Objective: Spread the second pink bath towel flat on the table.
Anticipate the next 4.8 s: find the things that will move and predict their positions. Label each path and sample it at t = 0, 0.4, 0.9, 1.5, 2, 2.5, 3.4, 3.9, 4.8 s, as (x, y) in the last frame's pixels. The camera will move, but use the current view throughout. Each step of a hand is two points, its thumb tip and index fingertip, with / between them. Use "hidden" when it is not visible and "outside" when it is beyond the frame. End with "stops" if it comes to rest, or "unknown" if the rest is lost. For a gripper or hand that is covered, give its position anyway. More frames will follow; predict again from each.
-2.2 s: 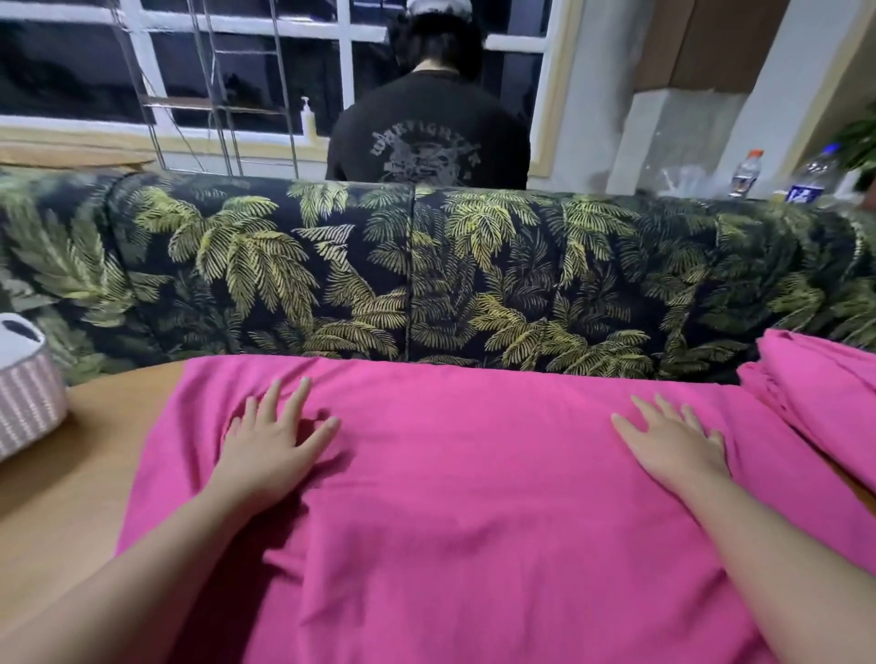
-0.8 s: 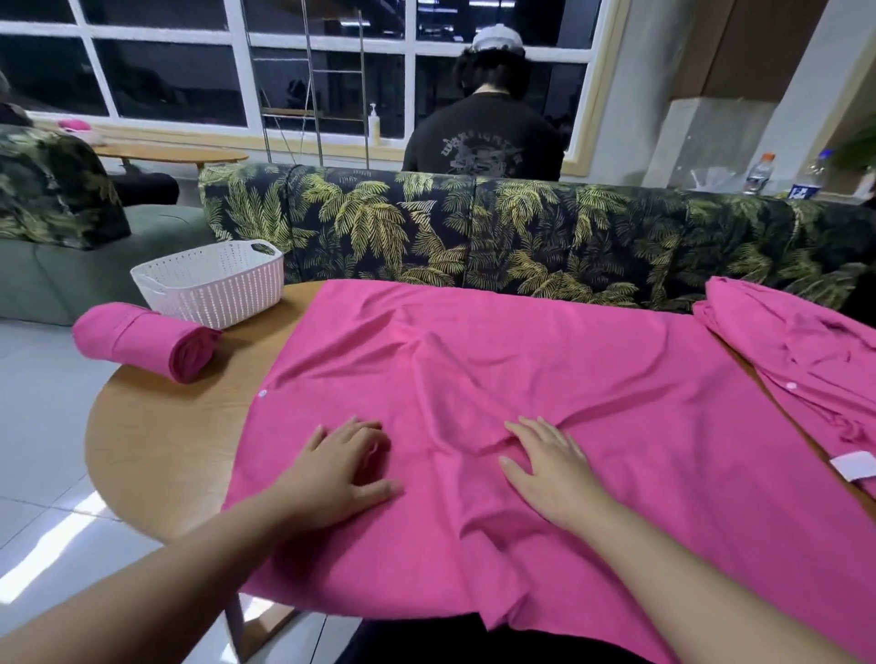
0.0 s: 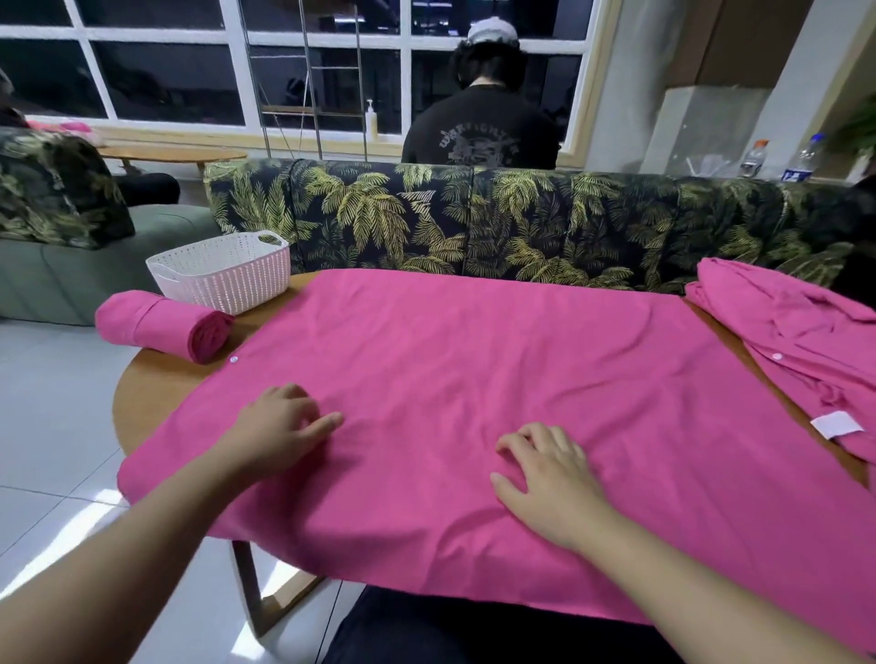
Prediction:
pink bath towel: (486, 411) (499, 415) (493, 397) (497, 407) (506, 406) (512, 400) (432, 385) (434, 377) (468, 368)
left hand: (338, 419)/(308, 438) (499, 468)/(483, 444) (569, 497)/(569, 437) (638, 591)/(658, 557) (636, 485)/(636, 494) (674, 578)/(654, 496) (357, 486)/(351, 466) (333, 425)/(334, 431) (359, 374)/(363, 382)
right hand: (496, 473)/(492, 443) (643, 452)/(661, 422) (734, 530)/(734, 473) (855, 654)/(827, 558) (823, 619)/(811, 549) (831, 565)/(849, 552) (483, 358)/(492, 348) (495, 361)/(491, 344) (515, 356)/(512, 349)

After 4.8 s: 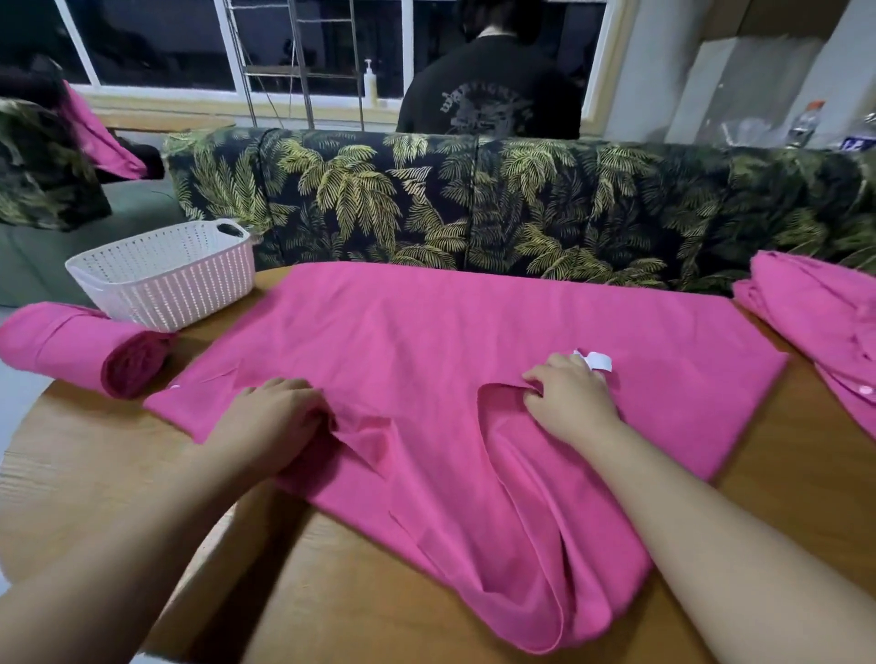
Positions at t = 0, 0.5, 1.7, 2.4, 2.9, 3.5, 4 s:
pink bath towel: (465, 404) (489, 383) (486, 408) (506, 474) (494, 391) (494, 413) (491, 458)
left hand: (322, 418)/(330, 423) (455, 295)/(446, 292) (428, 345)/(438, 325) (411, 381)/(437, 354) (415, 291)/(415, 266) (400, 347)/(405, 329) (377, 411)/(390, 378)
right hand: (526, 386)/(522, 373) (543, 384)/(527, 380) (594, 369)/(586, 340) (685, 424)/(667, 371) (614, 310)/(625, 287) (617, 382)/(615, 351) (638, 462)/(643, 419)

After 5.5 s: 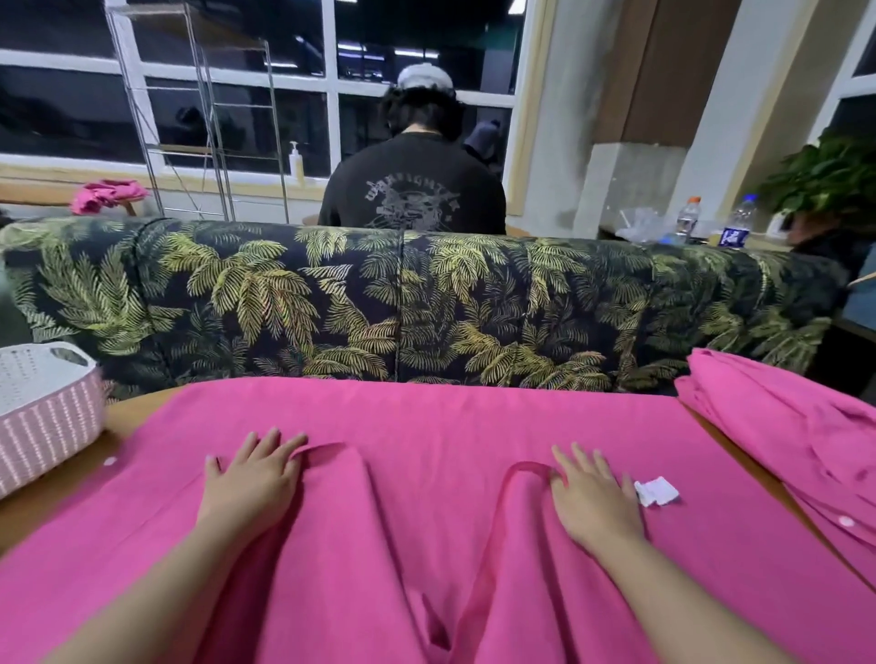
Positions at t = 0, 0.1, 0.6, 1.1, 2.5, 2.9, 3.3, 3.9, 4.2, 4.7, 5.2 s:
pink bath towel: (431, 527) (433, 533) (435, 592) outside (470, 627) (494, 547) (533, 549) (594, 499) (586, 477) (590, 497) (581, 494)
left hand: (294, 450)/(302, 424) (292, 456)/(301, 430) (258, 532)/(274, 488) (244, 601)/(254, 556) (329, 446)/(338, 414) (454, 470)/(454, 454) (547, 485)/(540, 479) (554, 343)/(557, 345) (561, 378)/(569, 380) (569, 409)/(563, 413) (566, 397)/(567, 401)
right hand: (555, 471)/(557, 436) (557, 478)/(560, 441) (593, 554)/(591, 503) (608, 631)/(608, 551) (641, 463)/(623, 439) (650, 496)/(671, 472) (707, 523)/(743, 534) (809, 388)/(781, 382) (750, 404)/(752, 425) (696, 435)/(712, 425) (718, 427)/(700, 427)

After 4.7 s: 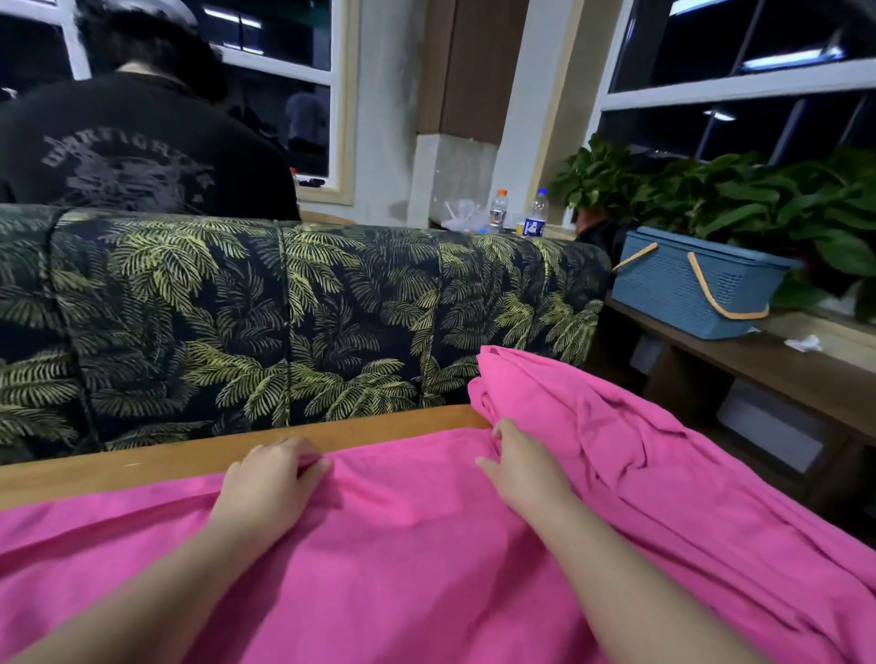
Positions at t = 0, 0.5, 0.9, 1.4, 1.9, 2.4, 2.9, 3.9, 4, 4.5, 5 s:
pink bath towel: (356, 568) (345, 567) (350, 577) (347, 582) (351, 583) (344, 583) (342, 586) (208, 650) outside outside outside
left hand: (329, 450)/(324, 455) (324, 435)/(330, 438) (330, 441)/(332, 446) (322, 446)/(318, 467) (339, 456)/(320, 464) (334, 444)/(314, 453) (315, 437)/(291, 441) (139, 472)/(129, 458) (93, 504)/(80, 480) outside outside
right hand: (479, 453)/(496, 436) (501, 438)/(484, 441) (504, 451)/(478, 435) (491, 436)/(489, 416) (515, 457)/(487, 449) (509, 449)/(488, 444) (466, 452)/(461, 434) (332, 479)/(380, 449) (334, 482)/(383, 446) (167, 534)/(212, 479) (149, 541)/(198, 473)

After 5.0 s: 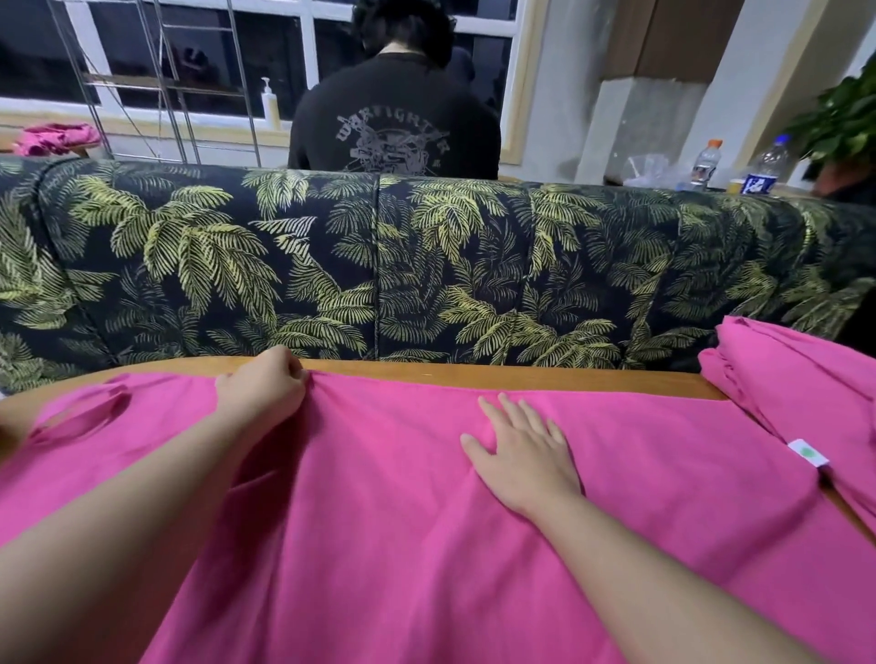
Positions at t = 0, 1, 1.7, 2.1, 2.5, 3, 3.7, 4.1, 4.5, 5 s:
pink bath towel: (424, 534) (383, 560) (360, 516) (353, 519) (345, 517) (342, 525) (330, 580) outside outside outside
left hand: (302, 366)/(295, 374) (142, 454)/(126, 459) (129, 371)/(133, 369) (114, 387)/(102, 392) (122, 361)/(128, 374) (99, 375)/(113, 376) outside outside outside outside
right hand: (465, 430)/(482, 389) (331, 441)/(344, 404) (317, 452)/(326, 407) (315, 449)/(326, 406) (316, 450)/(326, 405) (316, 453)/(325, 406) (310, 473)/(318, 430) (211, 645)/(272, 548) (257, 641)/(288, 558) outside

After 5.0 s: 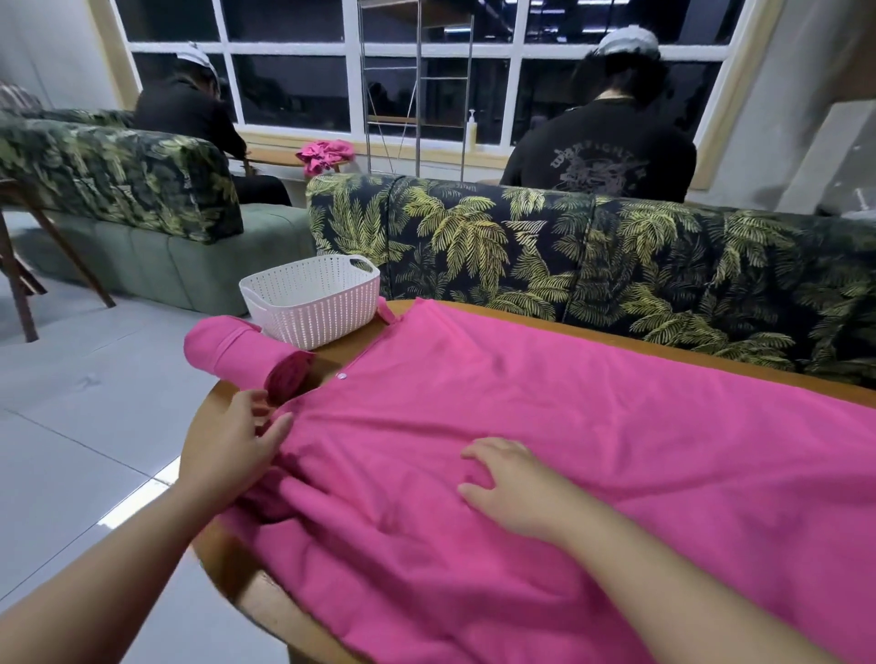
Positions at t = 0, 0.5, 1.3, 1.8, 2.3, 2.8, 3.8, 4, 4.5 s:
pink bath towel: (582, 472) (563, 507) (577, 544) (579, 552) (585, 568) (587, 597) (523, 546) (500, 528) (458, 521)
left hand: (293, 413)/(269, 397) (226, 482)/(243, 461) (212, 483)/(195, 447) (199, 460)/(189, 426) (185, 502)/(170, 466) (185, 555)/(178, 497) (139, 578)/(156, 495) (155, 559)/(163, 495) (85, 530)/(107, 485)
right hand: (460, 477)/(458, 442) (412, 518)/(421, 479) outside outside outside outside (382, 446)/(376, 426) (366, 422)/(357, 405) (330, 421)/(350, 404)

